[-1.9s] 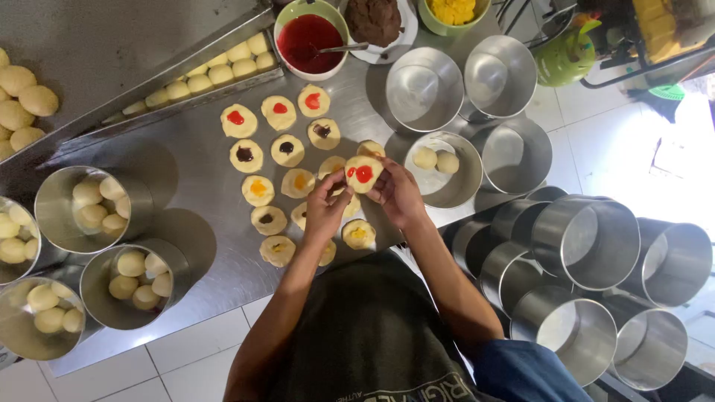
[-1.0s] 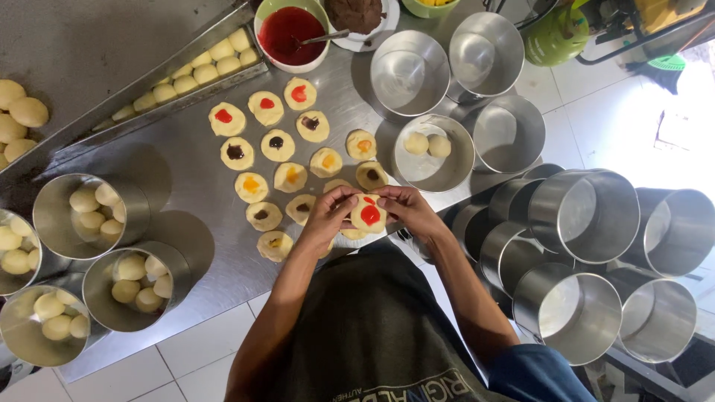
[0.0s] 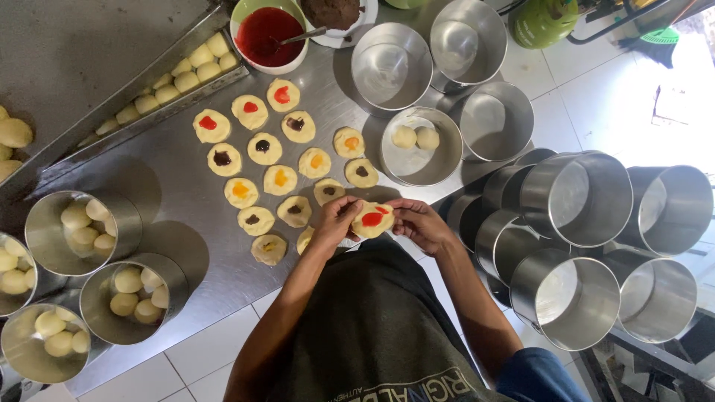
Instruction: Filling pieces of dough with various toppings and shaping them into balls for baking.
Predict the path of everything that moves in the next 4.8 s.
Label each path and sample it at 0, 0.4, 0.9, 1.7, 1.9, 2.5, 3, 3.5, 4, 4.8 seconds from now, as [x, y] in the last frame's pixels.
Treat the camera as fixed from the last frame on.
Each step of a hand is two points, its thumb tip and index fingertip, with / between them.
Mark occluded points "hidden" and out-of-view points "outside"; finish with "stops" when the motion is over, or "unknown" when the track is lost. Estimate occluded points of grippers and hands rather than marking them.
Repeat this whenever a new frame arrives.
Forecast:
dough piece with red jam filling: [372, 219] [383, 207] [384, 206] [377, 208] [375, 208] [378, 211] [379, 211] [380, 215] [384, 217] [380, 210]
left hand: [361, 201]/[361, 200] [380, 216]/[373, 195] [374, 217]/[369, 193] [376, 216]/[375, 199] [375, 216]/[373, 211] [376, 215]/[372, 211] [384, 222]/[380, 210] [380, 222]/[381, 213] [379, 222]/[387, 205] [380, 212]/[379, 211]
right hand: [397, 212]/[388, 207] [398, 216]/[392, 196] [388, 217]/[389, 192] [381, 212]/[378, 201] [380, 212]/[377, 206] [372, 229]/[381, 197] [383, 217]/[385, 211] [386, 214]/[388, 201] [389, 218]/[389, 213] [383, 220]/[385, 213]

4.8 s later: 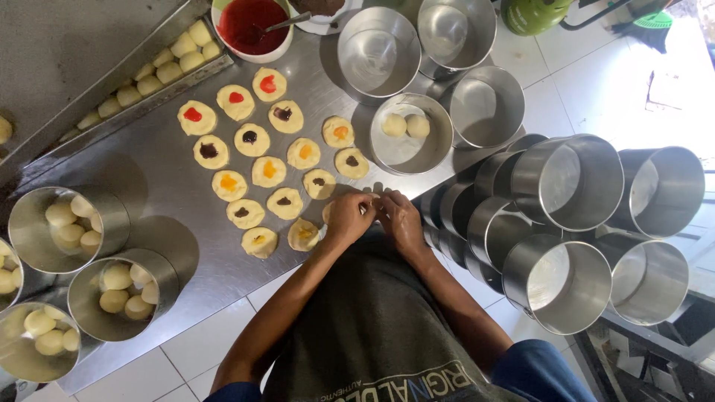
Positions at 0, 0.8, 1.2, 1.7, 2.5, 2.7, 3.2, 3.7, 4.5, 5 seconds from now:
dough piece with red jam filling: [374, 202] [369, 202] [369, 203] [343, 185] [333, 197] [338, 203] [388, 140] stops
left hand: [374, 205]/[373, 203] [372, 209]/[367, 193] [359, 197]/[358, 186] [306, 176]/[349, 161] [277, 167]/[351, 136] [283, 169]/[350, 137] [260, 179]/[317, 145] [260, 185]/[309, 153] [340, 179]/[331, 158] [346, 166]/[342, 156]
right hand: [377, 212]/[379, 206] [374, 216]/[375, 201] [379, 208]/[378, 202] [346, 196]/[349, 197] [325, 215]/[335, 179] [332, 219]/[337, 189] [387, 149]/[393, 126] [390, 139]/[385, 131] [387, 141]/[386, 141] [362, 185]/[366, 171]

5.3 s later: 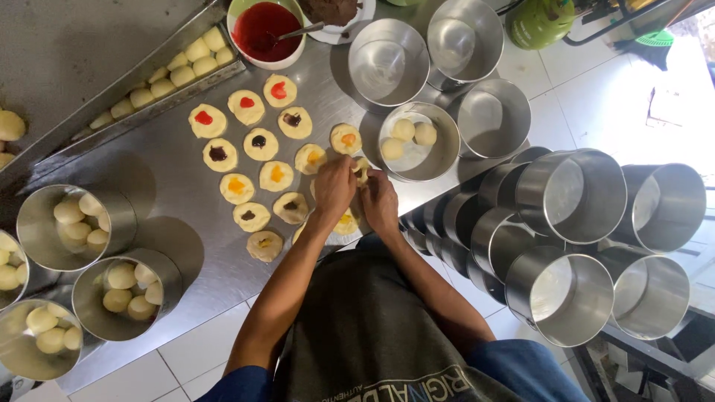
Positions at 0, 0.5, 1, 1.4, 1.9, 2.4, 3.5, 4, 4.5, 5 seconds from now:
dough piece with chocolate filling: [360, 171] [368, 194] [375, 192] [374, 196] [372, 195] [373, 195] [377, 201] [375, 200] [376, 202] [348, 190]
left hand: [352, 173]/[353, 167] [357, 206]/[358, 197] [361, 203]/[372, 181] [367, 213]/[365, 186] [371, 208]/[370, 181] [374, 204]/[372, 202] [376, 206]/[375, 202] [373, 199]/[373, 186] [353, 194]/[358, 184] [305, 171]/[354, 159]
right hand: [366, 190]/[368, 174] [381, 200]/[374, 184] [368, 217]/[381, 187] [379, 214]/[384, 184] [377, 209]/[382, 190] [380, 203]/[383, 197] [381, 203]/[383, 199] [380, 206]/[379, 200] [384, 204]/[384, 201] [353, 208]/[355, 203]

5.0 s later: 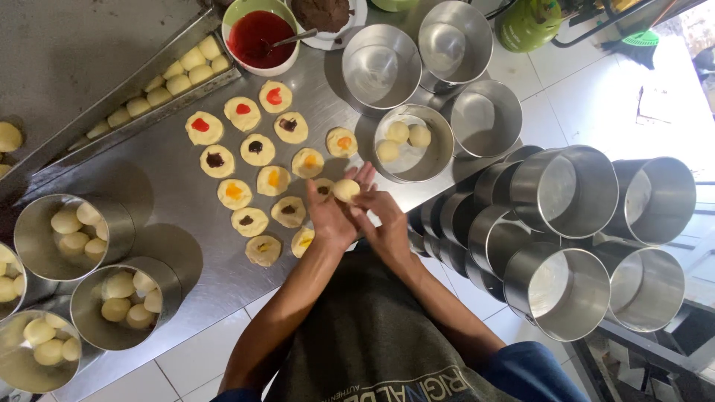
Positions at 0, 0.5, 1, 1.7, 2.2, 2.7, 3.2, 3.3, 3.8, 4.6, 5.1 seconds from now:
dough piece with chocolate filling: [346, 191] [335, 193] [340, 202] [382, 183] [413, 157] [416, 156] stops
dough piece with orange jam filling: [342, 143] [342, 143] [342, 143] [342, 143] [342, 143] [342, 143] [342, 143] [342, 143] [350, 150] [367, 201] [370, 195]
left hand: [304, 174]/[352, 161] [276, 166]/[348, 136] [289, 172]/[356, 140] [298, 172]/[349, 141] [304, 176]/[345, 147] [293, 178]/[332, 149] [327, 157]/[323, 132] [330, 149]/[327, 124] [341, 147]/[346, 145] [360, 208]/[361, 179] [362, 204]/[359, 185]
right hand: [352, 209]/[353, 203] [337, 233]/[338, 223] [340, 218]/[348, 186] [378, 192]/[378, 174] [418, 157]/[412, 151] [419, 152]/[422, 137] [406, 142]/[411, 132] [405, 144]/[406, 131] [393, 182]/[390, 176] [378, 222]/[385, 192] [371, 215]/[376, 188]

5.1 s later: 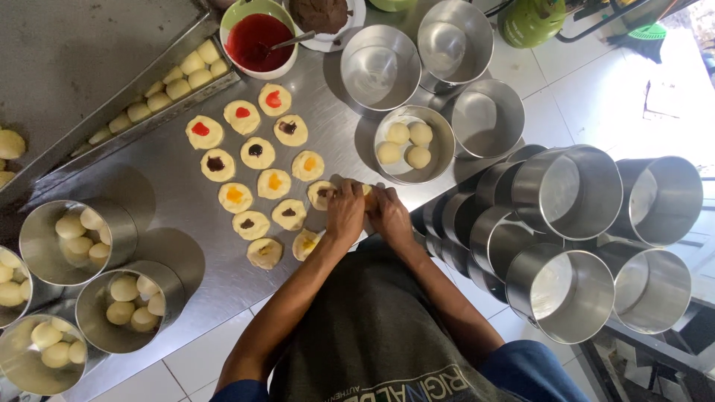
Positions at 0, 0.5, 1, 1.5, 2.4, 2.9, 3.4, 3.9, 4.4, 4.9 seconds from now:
dough piece with orange jam filling: [366, 194] [366, 193] [364, 199] [364, 201] [370, 205] [367, 210] [337, 194] [349, 201] [412, 157] [398, 157]
left hand: [359, 204]/[355, 185] [366, 208]/[361, 186] [369, 201]/[362, 203] [360, 205]/[363, 200] [368, 209]/[368, 203] [349, 204]/[354, 188] [289, 174]/[350, 156] [299, 169]/[367, 147] [375, 166]/[380, 145] [392, 172]/[385, 165]
right hand: [368, 214]/[372, 187] [369, 206]/[369, 192] [370, 202]/[370, 199] [372, 208]/[367, 198] [376, 209]/[376, 205] [376, 213]/[374, 204] [337, 222]/[342, 214] [357, 214]/[369, 185] [411, 161]/[410, 143] [390, 164]/[396, 154]

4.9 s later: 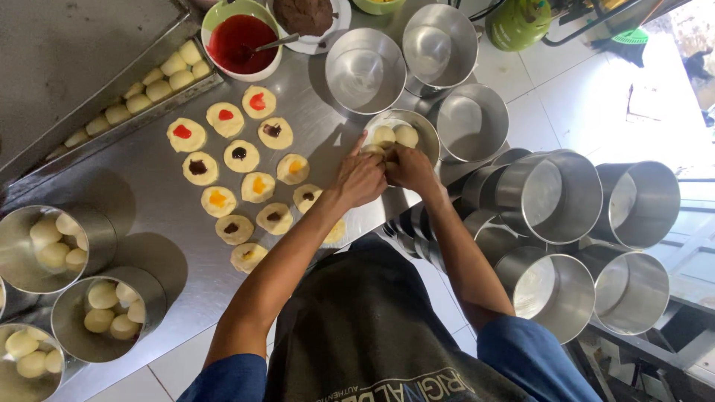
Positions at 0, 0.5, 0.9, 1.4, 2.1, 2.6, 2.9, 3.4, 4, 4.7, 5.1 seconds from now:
left hand: [385, 178]/[379, 170] [400, 186]/[391, 175] [402, 185]/[391, 174] [398, 174]/[383, 156] [324, 252]/[313, 224] [327, 246]/[313, 221] [328, 246]/[316, 221] [334, 242]/[325, 225] [334, 243]/[331, 237] [333, 240]/[333, 229] [336, 236]/[334, 235]
right hand: [384, 169]/[390, 159] [411, 149]/[399, 143] [409, 157]/[410, 158] [412, 153]/[406, 142] [351, 240]/[346, 216] [339, 239]/[333, 214] [339, 243]/[332, 216] [339, 237]/[335, 222] [339, 243]/[335, 218] [342, 241]/[338, 224] [341, 234]/[343, 230]

